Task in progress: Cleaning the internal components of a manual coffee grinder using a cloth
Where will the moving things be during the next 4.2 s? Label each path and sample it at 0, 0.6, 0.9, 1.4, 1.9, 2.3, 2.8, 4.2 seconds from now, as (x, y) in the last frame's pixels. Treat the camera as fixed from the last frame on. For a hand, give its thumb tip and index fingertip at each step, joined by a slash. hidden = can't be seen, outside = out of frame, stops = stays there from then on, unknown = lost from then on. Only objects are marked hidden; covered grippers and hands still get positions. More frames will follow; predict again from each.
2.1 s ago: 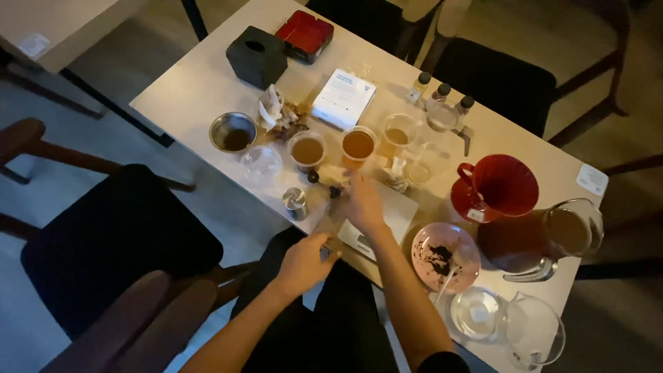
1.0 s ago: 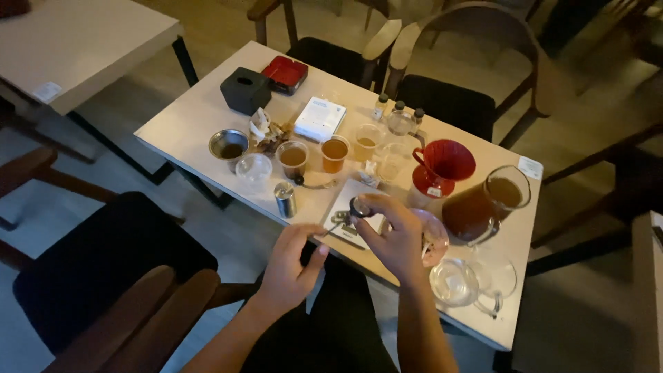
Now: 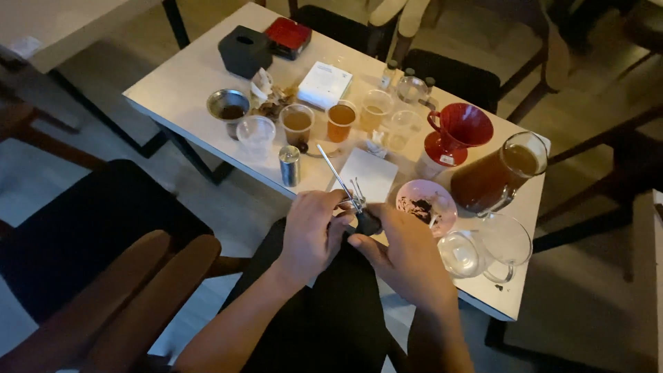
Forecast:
dial thermometer with metal probe: (357, 207) (358, 207) (357, 207) (360, 214) (383, 234) (364, 190) (327, 170) (331, 165)
small metal clip: (354, 195) (355, 195) (354, 194) (347, 187) (317, 169) (291, 195) (304, 207) (302, 197)
left hand: (349, 218)/(349, 197) (354, 214)/(348, 199) (353, 212)/(348, 200) (345, 203)/(343, 201) (320, 186)/(319, 198) (286, 205)/(299, 213) (298, 213)/(306, 225) (291, 203)/(305, 196)
right hand: (348, 237)/(361, 217) (358, 231)/(362, 208) (357, 229)/(361, 206) (353, 230)/(353, 201) (375, 252)/(371, 222) (353, 196)/(355, 179) (319, 177)/(323, 167) (377, 147)/(380, 147)

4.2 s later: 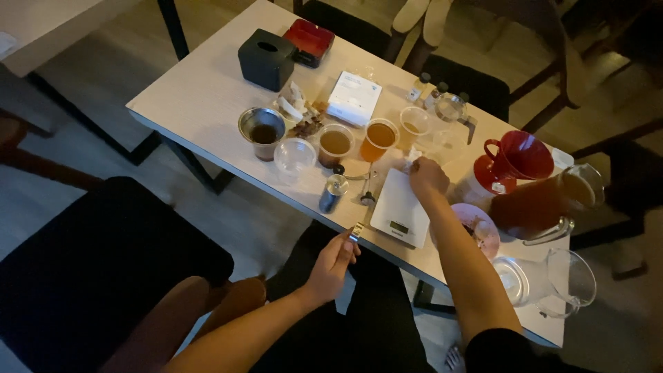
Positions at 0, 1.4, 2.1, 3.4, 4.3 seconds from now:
small metal clip: (355, 233) (406, 238) (380, 236) (429, 272) (423, 272)
white tissue cloth: (414, 157) (449, 239) (450, 268) (492, 272) (506, 272)
left hand: (347, 242)/(356, 230) (450, 258)/(419, 251) (412, 239)/(399, 242) (479, 315)/(462, 253) (467, 302)/(434, 290)
right hand: (413, 167)/(413, 167) (453, 272)/(471, 226) (492, 265)/(481, 284) (501, 313)/(527, 241) (507, 348)/(524, 258)

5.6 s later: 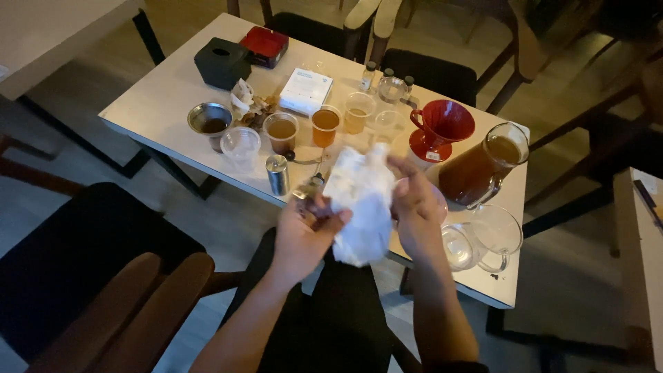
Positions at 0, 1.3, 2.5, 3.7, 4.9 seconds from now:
small metal clip: (307, 197) (311, 206) (336, 226) (340, 226) (312, 240)
white tissue cloth: (359, 205) (367, 221) (354, 228) (393, 212) (328, 234)
left hand: (346, 216)/(321, 210) (342, 210)/(327, 207) (341, 232)/(342, 212) (351, 239)/(343, 222) (320, 247)/(311, 224)
right hand: (403, 177)/(387, 164) (364, 215)/(368, 215) (355, 215)/(358, 235) (398, 195)/(392, 204) (325, 229)/(315, 225)

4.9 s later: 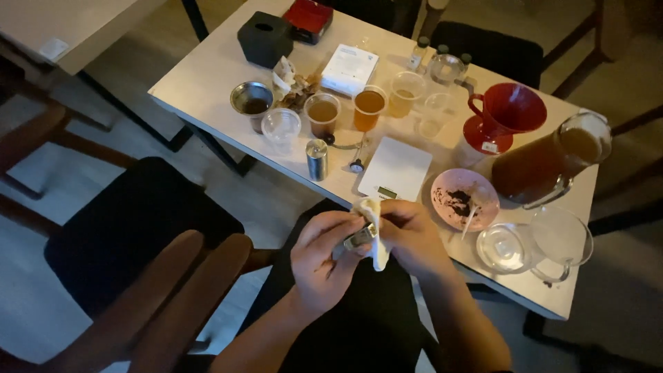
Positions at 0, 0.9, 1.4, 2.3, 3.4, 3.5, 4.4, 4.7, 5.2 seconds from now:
small metal clip: (359, 238) (353, 242) (354, 236) (354, 259) (346, 256) (342, 253) (357, 243) (354, 242) (361, 234)
white tissue cloth: (374, 230) (372, 242) (403, 223) (383, 266) (415, 237) (436, 222) (375, 242) (375, 240) (381, 235)
left hand: (367, 246)/(359, 221) (361, 251)/(360, 227) (359, 249)/(368, 228) (372, 277)/(375, 260) (353, 274)/(363, 241) (352, 276)/(353, 241) (360, 251)/(362, 238) (359, 246)/(362, 225) (366, 252)/(369, 238)
right hand: (371, 225)/(360, 219) (370, 231)/(361, 232) (412, 220)/(410, 207) (376, 267)/(385, 250) (416, 226)/(413, 216) (429, 211)/(431, 205) (382, 230)/(381, 223) (378, 230)/(377, 226) (389, 223)/(385, 221)

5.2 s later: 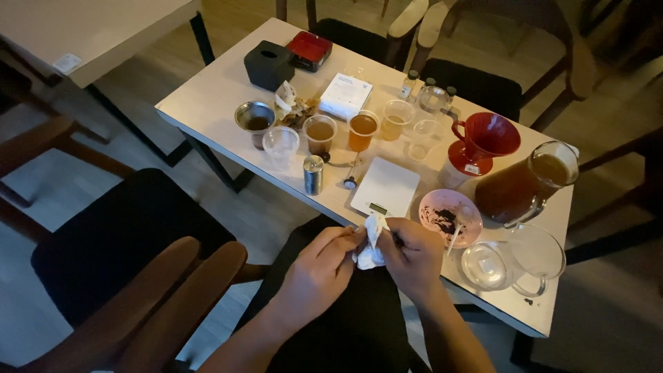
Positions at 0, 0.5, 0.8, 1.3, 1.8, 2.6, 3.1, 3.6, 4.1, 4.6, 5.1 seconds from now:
small metal clip: (353, 238) (359, 233) (359, 233) (359, 227) (361, 228) (350, 211) (360, 231) (364, 242) (365, 249) (378, 253) (371, 243)
white tissue cloth: (372, 241) (394, 231) (382, 231) (366, 242) (363, 245) (408, 217) (379, 228) (375, 239) (376, 232) (398, 227) (414, 222)
left hand: (358, 254)/(361, 240) (350, 234)/(354, 226) (350, 236)/(369, 233) (355, 230)/(373, 233) (354, 229)/(371, 239) (343, 204)/(360, 205) (352, 219)/(356, 221) (361, 226)/(357, 234) (360, 230)/(358, 239) (371, 237)/(366, 242) (364, 231)/(368, 236)
right hand: (380, 229)/(376, 229) (404, 212)/(401, 205) (384, 229)/(390, 216) (362, 241)/(369, 238) (359, 245)/(368, 241) (413, 199)/(417, 210) (376, 230)/(388, 211) (378, 230)/(378, 232) (373, 233)/(377, 230) (400, 223)/(406, 237) (415, 208)/(413, 220)

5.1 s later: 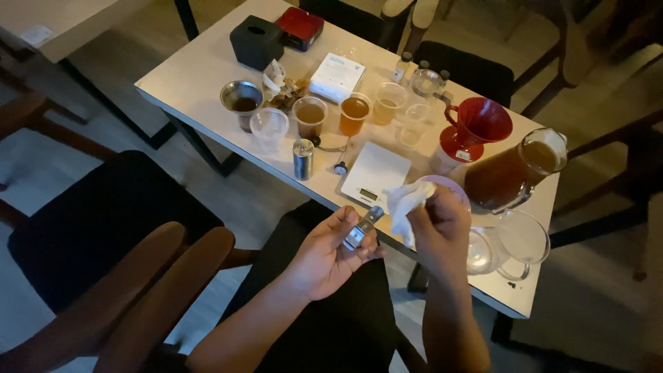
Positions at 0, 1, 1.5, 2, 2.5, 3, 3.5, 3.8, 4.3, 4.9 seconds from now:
small metal clip: (363, 228) (368, 217) (367, 220) (343, 237) (348, 226) (323, 216) (315, 225) (320, 223) (327, 233) (342, 244)
white tissue cloth: (407, 207) (381, 236) (383, 237) (387, 260) (349, 236) (329, 209) (326, 217) (325, 225) (324, 244) (397, 259)
left hand: (356, 217)/(360, 222) (363, 229)/(366, 208) (361, 222)/(362, 198) (338, 230)/(340, 205) (344, 232)/(344, 208) (315, 216)/(318, 192) (315, 226)/(321, 213) (308, 223)/(317, 204) (311, 232)/(322, 211) (334, 234)/(339, 210)
right hand: (409, 194)/(406, 206) (385, 216)/(386, 217) (396, 229)/(394, 234) (384, 244)/(368, 245) (364, 236)/(362, 242) (340, 224)/(332, 217) (340, 222)/(331, 218) (331, 233)/(329, 231) (332, 243)/(326, 246) (409, 277)/(387, 261)

